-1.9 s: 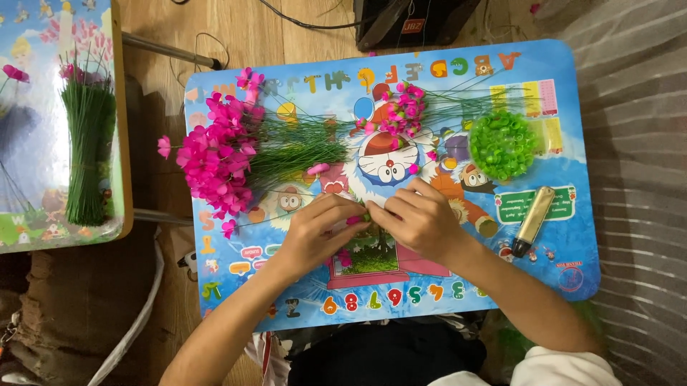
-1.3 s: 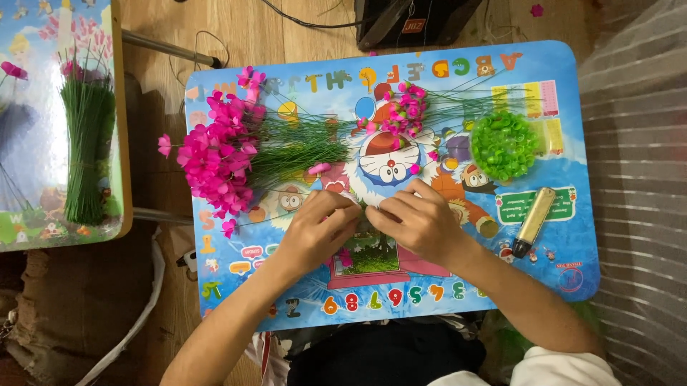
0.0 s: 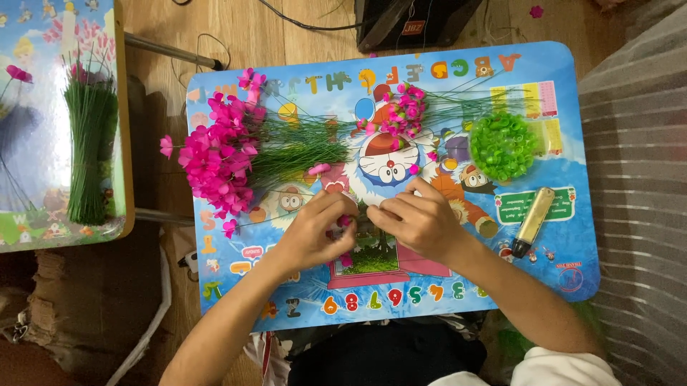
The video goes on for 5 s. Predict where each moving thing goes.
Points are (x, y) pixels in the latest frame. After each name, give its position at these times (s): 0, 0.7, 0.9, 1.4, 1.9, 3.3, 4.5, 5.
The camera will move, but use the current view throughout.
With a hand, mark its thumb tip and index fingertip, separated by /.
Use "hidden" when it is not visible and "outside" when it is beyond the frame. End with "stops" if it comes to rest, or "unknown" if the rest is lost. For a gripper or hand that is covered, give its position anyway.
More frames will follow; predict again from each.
pink artificial flower sprig on green wire stem: (352, 223) (352, 224) (351, 224) (356, 220) (359, 223) (376, 208) (372, 214) (373, 209)
left hand: (357, 224)/(360, 217) (354, 223)/(359, 218) (353, 229)/(362, 224) (355, 222)/(371, 219) (358, 229)/(369, 230) (374, 208)/(376, 208) (372, 212)/(375, 207) (365, 210)/(374, 205)
right hand: (379, 205)/(368, 212) (380, 204)/(371, 212) (379, 206)/(370, 215) (383, 200)/(373, 211) (382, 201)/(375, 213) (389, 195)/(376, 202) (395, 195)/(379, 204) (403, 193)/(377, 195)

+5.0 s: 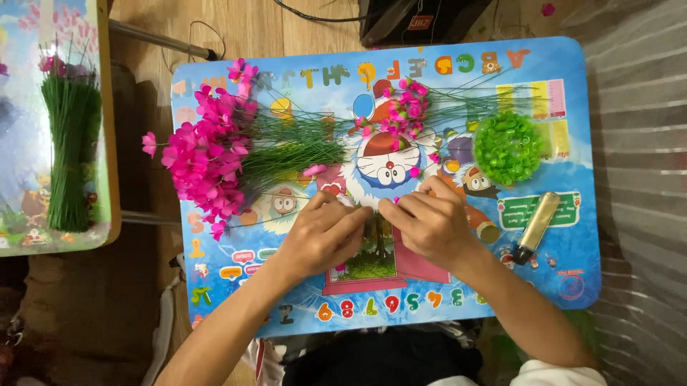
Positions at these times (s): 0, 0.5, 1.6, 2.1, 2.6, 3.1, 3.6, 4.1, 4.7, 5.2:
pink artificial flower sprig on green wire stem: (370, 217) (380, 226) (374, 220) (367, 223) (354, 232) (368, 216) (358, 217) (360, 221) (348, 210) (342, 216)
left hand: (361, 218)/(371, 214) (367, 242)/(377, 226) (361, 236)/(373, 231) (370, 240)/(361, 241) (357, 235)/(354, 233) (352, 220)/(362, 221) (345, 212)/(361, 217) (349, 219)/(362, 220) (346, 209)/(359, 207) (361, 226)/(366, 193)
right hand: (402, 199)/(375, 202) (395, 195)/(390, 213) (395, 200)/(377, 210) (387, 198)/(382, 215) (395, 211)/(388, 225) (421, 189)/(402, 204) (454, 202)/(449, 214) (491, 205)/(485, 219) (464, 198)/(458, 204) (437, 147)/(433, 158)

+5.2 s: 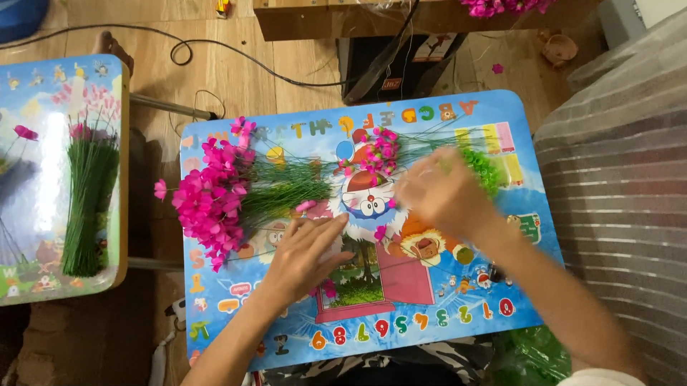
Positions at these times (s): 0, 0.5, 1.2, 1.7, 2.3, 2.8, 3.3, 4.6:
pink artificial flower sprig on green wire stem: (331, 241) (330, 246) (328, 240) (334, 244) (341, 236) (347, 237) (349, 238) (328, 239)
left hand: (348, 251)/(349, 219) (347, 266)/(340, 275) (337, 254)/(339, 258) (342, 245)/(345, 248) (336, 242)/(347, 236) (341, 244)/(349, 239) (339, 241)/(351, 237) (329, 238)/(329, 233)
right hand: (405, 179)/(404, 188) (415, 154)/(417, 153) (471, 209)/(462, 194) (469, 194)/(460, 171) (389, 222)/(387, 220) (381, 226)/(376, 220) (369, 236)/(371, 231) (407, 212)/(404, 220)

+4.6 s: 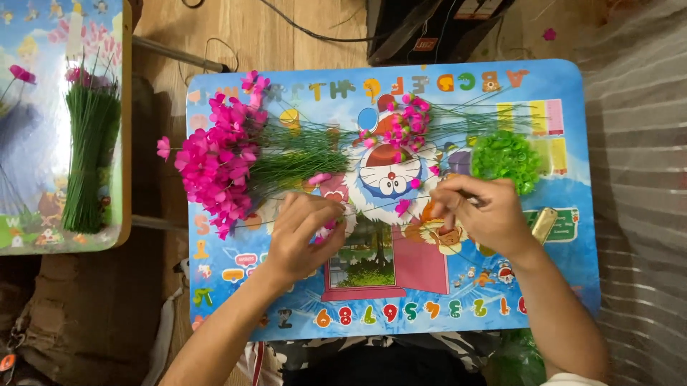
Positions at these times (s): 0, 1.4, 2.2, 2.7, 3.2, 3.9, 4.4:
pink artificial flower sprig on green wire stem: (343, 219) (353, 229) (357, 230) (350, 222) (343, 213) (346, 215) (361, 240)
left hand: (344, 217)/(344, 213) (353, 239)/(363, 237) (355, 247)/(367, 242) (352, 223)/(357, 211) (338, 201)/(345, 195) (348, 213)/(351, 202) (358, 249)/(359, 254)
right hand: (435, 197)/(430, 205) (444, 176)/(452, 200) (445, 174)/(452, 200) (450, 171)/(456, 194) (441, 185)/(442, 207) (455, 206)/(455, 229) (473, 182)/(469, 194)

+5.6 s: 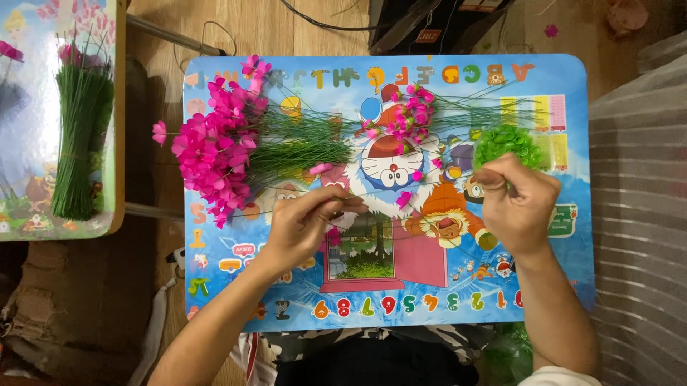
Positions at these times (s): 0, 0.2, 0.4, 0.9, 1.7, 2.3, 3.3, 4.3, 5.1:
pink artificial flower sprig on green wire stem: (356, 206) (350, 202) (347, 197) (363, 215) (357, 225) (364, 223) (361, 211) (360, 205) (359, 204)
left hand: (336, 202)/(352, 196) (327, 195)/(342, 192) (326, 195)/(338, 192) (346, 216)/(363, 211) (359, 232)/(352, 241) (358, 229)/(365, 231) (352, 218)/(367, 216) (345, 212)/(365, 207) (346, 208)/(362, 208)
right hand: (479, 160)/(474, 184) (474, 164)/(472, 189) (480, 158)/(475, 180) (389, 198)/(385, 205) (483, 134)/(489, 119) (507, 188)/(499, 161) (459, 173)/(448, 158) (435, 182)/(407, 173) (431, 184)/(401, 174)

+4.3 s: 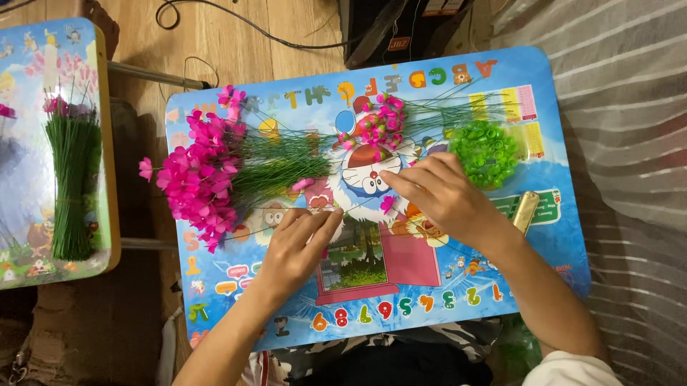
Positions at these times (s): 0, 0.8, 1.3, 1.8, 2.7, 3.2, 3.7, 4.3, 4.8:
pink artificial flower sprig on green wire stem: (341, 213) (340, 212) (340, 213) (342, 218) (346, 222) (347, 223) (349, 225) (355, 224) (338, 213)
left hand: (326, 222)/(345, 215) (326, 218)/(341, 216) (327, 220)/(340, 218) (335, 229)/(342, 225) (337, 232)/(346, 229) (340, 239)/(349, 232) (346, 232)/(353, 227) (358, 238)/(360, 231) (330, 214)/(336, 213)
right hand: (412, 182)/(382, 177) (410, 185)/(376, 179) (408, 185)/(375, 181) (407, 185)/(374, 181) (401, 185)/(371, 182) (400, 185)/(370, 180) (370, 231)/(348, 234) (364, 227)/(354, 229) (389, 205)/(380, 205)

